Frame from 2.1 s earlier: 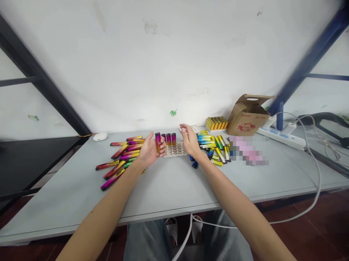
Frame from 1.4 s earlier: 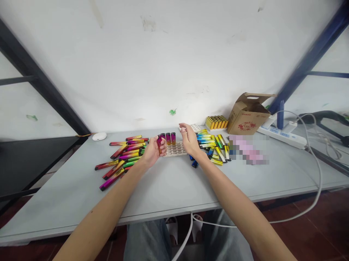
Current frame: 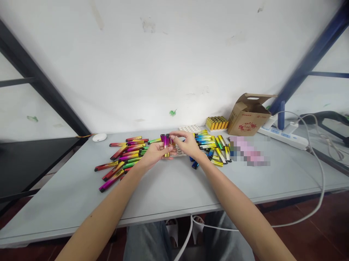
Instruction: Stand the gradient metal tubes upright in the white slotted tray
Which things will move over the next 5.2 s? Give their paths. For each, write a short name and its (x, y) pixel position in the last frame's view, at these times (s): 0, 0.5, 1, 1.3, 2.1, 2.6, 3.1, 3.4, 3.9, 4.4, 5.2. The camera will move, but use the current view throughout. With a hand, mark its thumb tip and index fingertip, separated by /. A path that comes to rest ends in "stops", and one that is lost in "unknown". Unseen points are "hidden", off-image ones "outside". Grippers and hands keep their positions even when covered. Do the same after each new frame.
purple-gold gradient metal tube: (166, 145) (172, 138) (178, 138) stops
purple-gold gradient metal tube: (134, 149) (134, 149) (134, 149) (134, 149) hidden hidden (148, 143) (150, 142) (162, 138) (167, 141) (161, 143)
left hand: (174, 147)/(175, 147) (176, 147)/(176, 148) (174, 146)/(172, 149) (171, 145)/(170, 148) (142, 147)/(145, 147) (144, 144)/(149, 145) (152, 140)/(156, 138) (149, 134)/(148, 131) (154, 131)/(152, 128) (171, 149)/(175, 149) (166, 138)/(171, 143)
right hand: (172, 137)/(169, 136) (175, 133)/(176, 129) (181, 134)/(181, 130) (181, 135)/(180, 132) (180, 136)/(178, 133) (180, 136)/(178, 134) (180, 136)/(178, 133) (179, 135)/(179, 128) (165, 142)/(164, 140) (169, 140)/(168, 139) (186, 124)/(182, 127)

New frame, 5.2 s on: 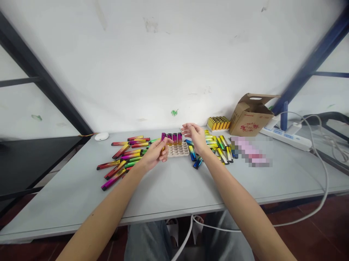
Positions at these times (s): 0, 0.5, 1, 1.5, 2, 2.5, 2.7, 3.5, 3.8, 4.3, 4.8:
purple-gold gradient metal tube: (163, 143) (166, 147) (165, 149) (167, 150) (169, 151) (169, 147) (166, 148) (174, 138) (187, 135) (184, 137) (185, 137)
left hand: (168, 137)/(172, 143) (167, 137)/(176, 146) (165, 140)/(168, 147) (166, 142)/(169, 148) (168, 143)/(171, 151) (169, 139)/(173, 144) (176, 144)/(177, 147) (178, 145)/(179, 147) (166, 139)/(168, 141) (153, 137)/(156, 138) (158, 138)/(160, 139)
right hand: (187, 124)/(183, 127) (186, 125)/(182, 129) (186, 125)/(183, 130) (187, 125)/(183, 130) (189, 124)/(185, 129) (188, 125)/(183, 130) (182, 128)/(177, 132) (177, 131)/(178, 128) (189, 127)/(189, 124) (184, 131)/(184, 129) (186, 132)/(185, 128)

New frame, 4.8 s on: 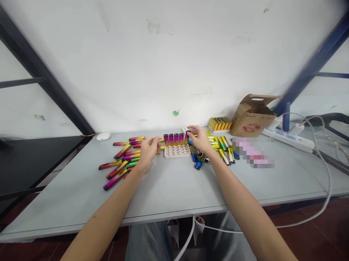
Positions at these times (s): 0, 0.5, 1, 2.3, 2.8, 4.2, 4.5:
purple-gold gradient metal tube: hidden hidden hidden (138, 144) (149, 135) (161, 146) (160, 146)
left hand: (160, 139)/(162, 140) (162, 141)/(164, 142) (142, 143)/(142, 138) (141, 144)/(142, 141) (147, 131)/(143, 128) (160, 136)/(161, 148) (161, 140)/(161, 147)

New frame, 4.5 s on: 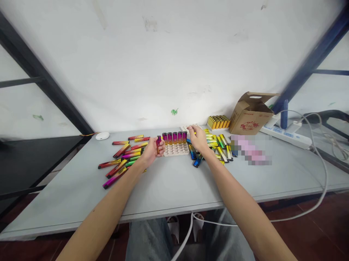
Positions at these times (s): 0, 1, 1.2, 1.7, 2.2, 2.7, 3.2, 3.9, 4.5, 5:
purple-gold gradient metal tube: (159, 145) (164, 146) (164, 143) (168, 146) (169, 139) (165, 140) stops
left hand: (159, 139)/(160, 145) (163, 139)/(169, 143) (167, 139)/(169, 142) (173, 144)/(176, 146) (166, 140)/(169, 139) (155, 139)/(156, 139) (158, 143)/(159, 143) (157, 146)/(154, 145) (159, 147)/(157, 141) (140, 154)/(142, 148)
right hand: (189, 127)/(186, 130) (189, 127)/(186, 129) (189, 126)/(186, 128) (172, 139)/(169, 137) (173, 136)/(174, 133) (171, 141)/(170, 139) (170, 143)/(165, 138) (178, 152)/(185, 128) (177, 154)/(182, 130) (178, 153)/(183, 131)

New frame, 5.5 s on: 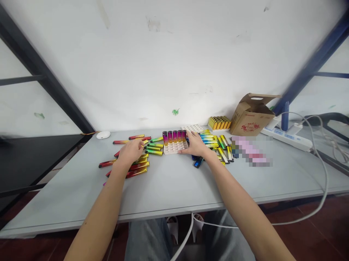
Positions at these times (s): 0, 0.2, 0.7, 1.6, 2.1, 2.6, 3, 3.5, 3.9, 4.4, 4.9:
purple-gold gradient metal tube: (139, 149) (140, 148) (159, 136) (169, 145) (164, 146) (165, 149) (168, 152) stops
left hand: (141, 149)/(144, 146) (140, 144)/(144, 143) (155, 134)/(154, 129) (173, 144)/(176, 151) (171, 142)/(172, 142) (165, 138)/(169, 148) (170, 144)/(170, 150) (168, 142)/(170, 148) (169, 144)/(170, 149) (168, 142)/(170, 150) (172, 143)/(172, 150)
right hand: (179, 153)/(183, 133) (178, 152)/(183, 134) (174, 140)/(172, 133) (179, 131)/(172, 133) (194, 121)/(182, 129) (199, 119)/(186, 127) stops

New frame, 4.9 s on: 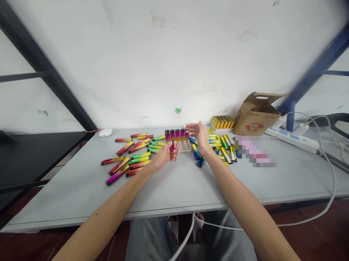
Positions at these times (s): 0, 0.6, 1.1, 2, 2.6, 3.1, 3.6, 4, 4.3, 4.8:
purple-gold gradient metal tube: (171, 149) (173, 150) (171, 147) (189, 133) (177, 137) (173, 137) stops
purple-gold gradient metal tube: (115, 177) (115, 177) (115, 177) (115, 177) (115, 177) (115, 176) (116, 176) (130, 152) (140, 135) (159, 136)
left hand: (174, 141)/(174, 149) (176, 142)/(176, 148) (180, 145)/(180, 147) (177, 145)/(179, 150) (176, 143)/(178, 147) (139, 156)/(138, 151) (118, 178)/(120, 171) unknown
right hand: (202, 118)/(188, 127) (201, 118)/(187, 127) (174, 140)/(173, 143) (189, 125)/(183, 124) (177, 136)/(176, 132) (177, 141)/(174, 134) (177, 139)/(175, 135) (177, 139)/(173, 134) (177, 139)/(173, 133) (182, 133)/(178, 131)

